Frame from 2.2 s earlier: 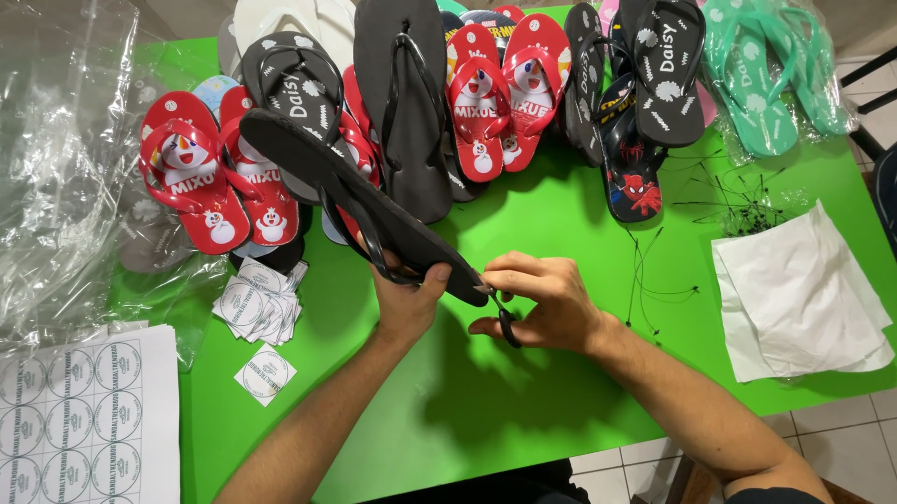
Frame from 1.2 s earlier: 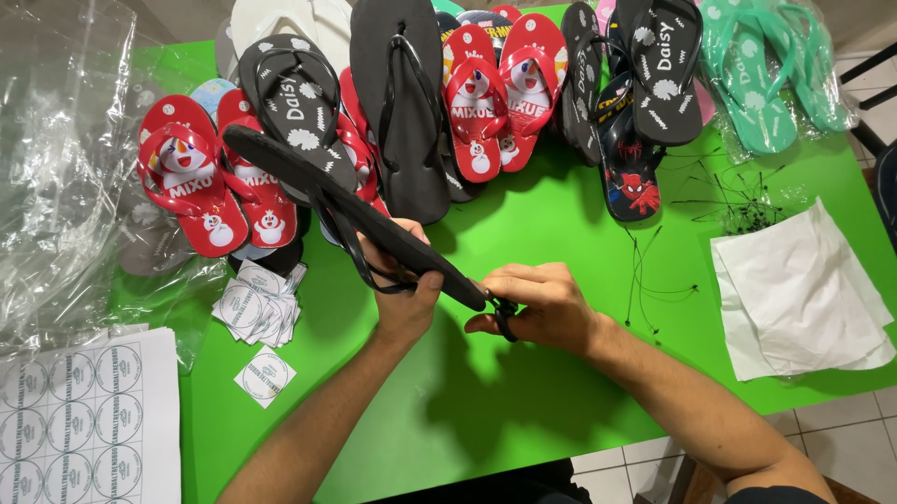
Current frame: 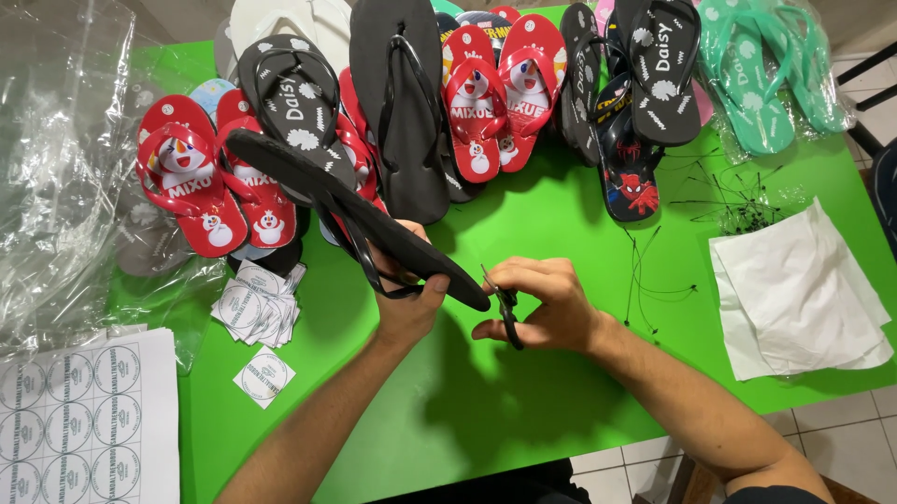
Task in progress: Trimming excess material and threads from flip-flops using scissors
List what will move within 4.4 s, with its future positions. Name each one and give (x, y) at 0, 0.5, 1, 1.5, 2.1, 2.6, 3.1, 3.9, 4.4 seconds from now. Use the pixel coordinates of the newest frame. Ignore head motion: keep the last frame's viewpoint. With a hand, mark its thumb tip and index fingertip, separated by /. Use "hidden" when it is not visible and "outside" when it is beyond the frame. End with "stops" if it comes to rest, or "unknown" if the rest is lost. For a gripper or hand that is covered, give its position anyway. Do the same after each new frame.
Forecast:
plain black flip-flop: (360, 220) (357, 218) (351, 224) (366, 222) (366, 219) (378, 216) (374, 215) (388, 218) (384, 217)
left hand: (448, 270)/(416, 245) (452, 273)/(401, 244) (446, 277)/(413, 243) (452, 279)/(405, 249) (455, 279)/(400, 245) (457, 279)/(408, 250) (444, 285)/(392, 252) (463, 286)/(419, 260) (452, 285)/(414, 256)

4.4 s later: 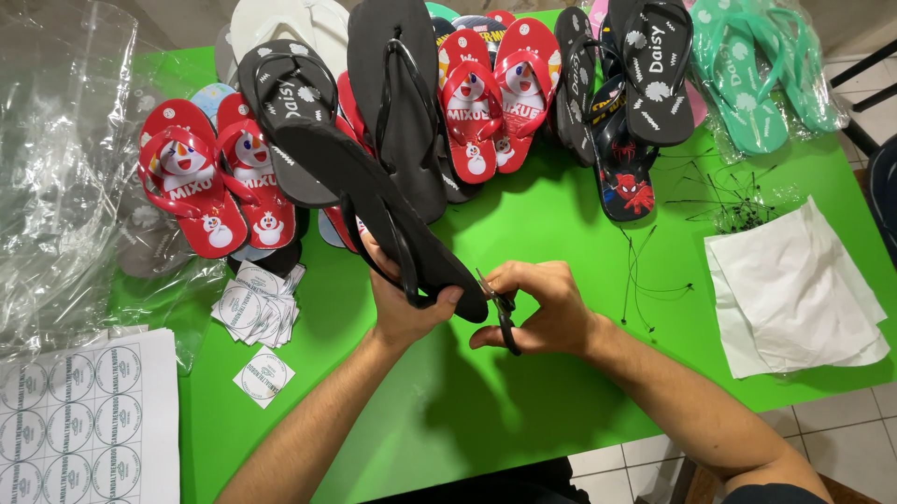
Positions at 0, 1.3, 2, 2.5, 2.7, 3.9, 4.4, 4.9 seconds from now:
plain black flip-flop: (381, 218) (408, 214) (414, 216) (411, 212) (420, 216) (431, 217) (432, 217) (438, 219)
left hand: (448, 284)/(411, 256) (464, 285)/(415, 249) (469, 290)/(415, 246) (465, 284)/(412, 244) (468, 292)/(411, 242) stops

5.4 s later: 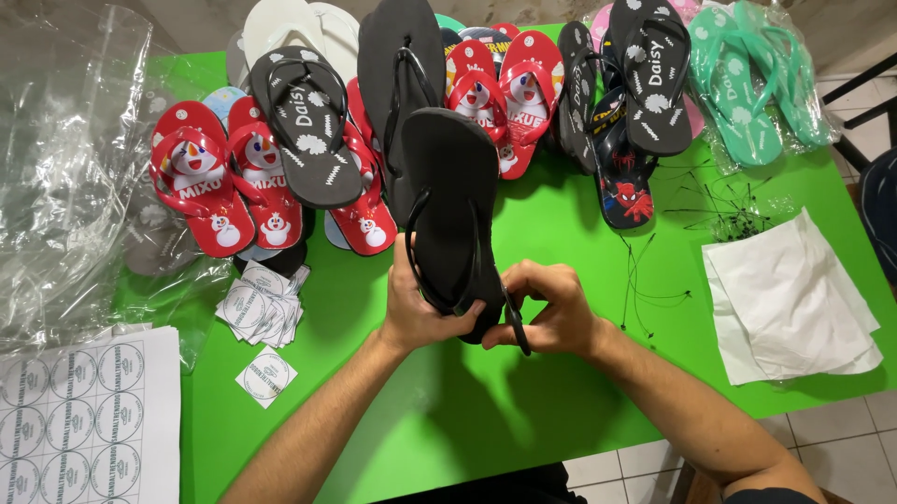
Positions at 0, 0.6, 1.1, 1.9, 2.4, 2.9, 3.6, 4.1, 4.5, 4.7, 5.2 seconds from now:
plain black flip-flop: (451, 221) (447, 220) (445, 219) (400, 209) (399, 210) (382, 210) (349, 226) (358, 223) stops
black-handled scissors: (512, 312) (514, 314) (512, 307) (504, 313) (500, 311) (503, 311) (493, 312) (496, 312) (496, 311) (501, 306) (495, 313)
left hand: (478, 304)/(434, 254) (476, 302)/(431, 252) (474, 301)/(430, 251) (459, 280)/(408, 241) (461, 278)/(411, 241) (450, 276)/(400, 240) (430, 277)/(386, 238) (437, 273)/(393, 234) stops
right hand: (478, 339)/(499, 302) (480, 340)/(501, 299) (478, 335)/(499, 298) (473, 345)/(488, 306) (464, 340)/(481, 301) (470, 345)/(487, 303) (463, 346)/(481, 304) (462, 340)/(490, 301) (462, 332)/(488, 303) (469, 324)/(494, 298) (461, 340)/(490, 304)

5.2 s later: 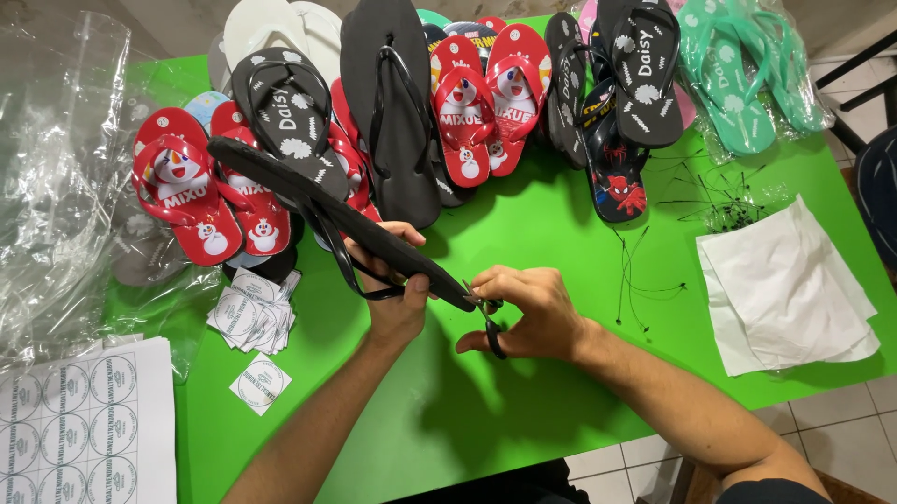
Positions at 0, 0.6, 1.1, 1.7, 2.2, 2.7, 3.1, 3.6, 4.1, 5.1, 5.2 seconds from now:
plain black flip-flop: (343, 224) (345, 221) (344, 222) (345, 220) (352, 217) (356, 215) (356, 214) (386, 227) (410, 227) stops
black-handled scissors: (486, 312) (491, 312) (486, 314) (494, 300) (512, 276) (490, 293) (484, 308) (480, 284) (470, 288) stops
left hand: (426, 275)/(386, 236) (429, 272)/(391, 237) (423, 275)/(384, 239) (425, 275)/(388, 240) (421, 277)/(399, 240) (420, 274)/(404, 238) (421, 275)/(405, 241) (421, 308)/(423, 253) (417, 305)/(440, 260) (421, 285)/(441, 228) (418, 288)/(445, 254)
right hand: (453, 340)/(481, 303) (459, 328)/(480, 304) (453, 345)/(475, 308) (466, 322)/(481, 293) (535, 300)/(492, 275) (470, 337)/(490, 269) (474, 346)/(477, 301) (465, 312)/(493, 273) (491, 306)/(490, 280) (482, 308)/(478, 298) (480, 313)/(476, 301)

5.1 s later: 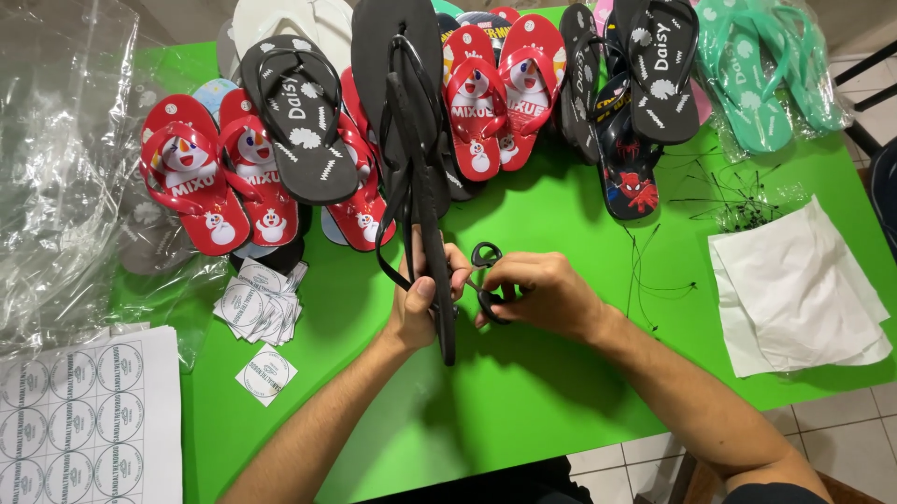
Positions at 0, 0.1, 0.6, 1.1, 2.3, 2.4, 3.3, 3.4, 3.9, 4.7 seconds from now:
plain black flip-flop: (423, 217) (425, 217) (414, 213) (426, 220) (401, 198) (403, 195) (468, 261) (462, 262) (404, 216) (347, 226)
black-handled scissors: (476, 284) (477, 286) (469, 300) (474, 328) (481, 345) (490, 328) (591, 179) (587, 180) (552, 210) (495, 261)
left hand: (431, 280)/(451, 223) (428, 283)/(455, 249) (389, 267)/(443, 247) (391, 263)/(465, 263) (377, 253)/(431, 226) (387, 252)/(434, 222) (424, 278)/(454, 227) (412, 260)/(453, 227) (380, 246)/(419, 222) (433, 262)/(433, 261)
right hand: (491, 304)/(487, 293) (488, 309)/(485, 297) (515, 238)/(488, 254) (503, 297)/(481, 316) (521, 392)/(446, 341) (518, 378)/(454, 317) (572, 191)/(571, 168) (560, 198)/(568, 170) (529, 226)/(539, 199) (481, 284)/(490, 243)

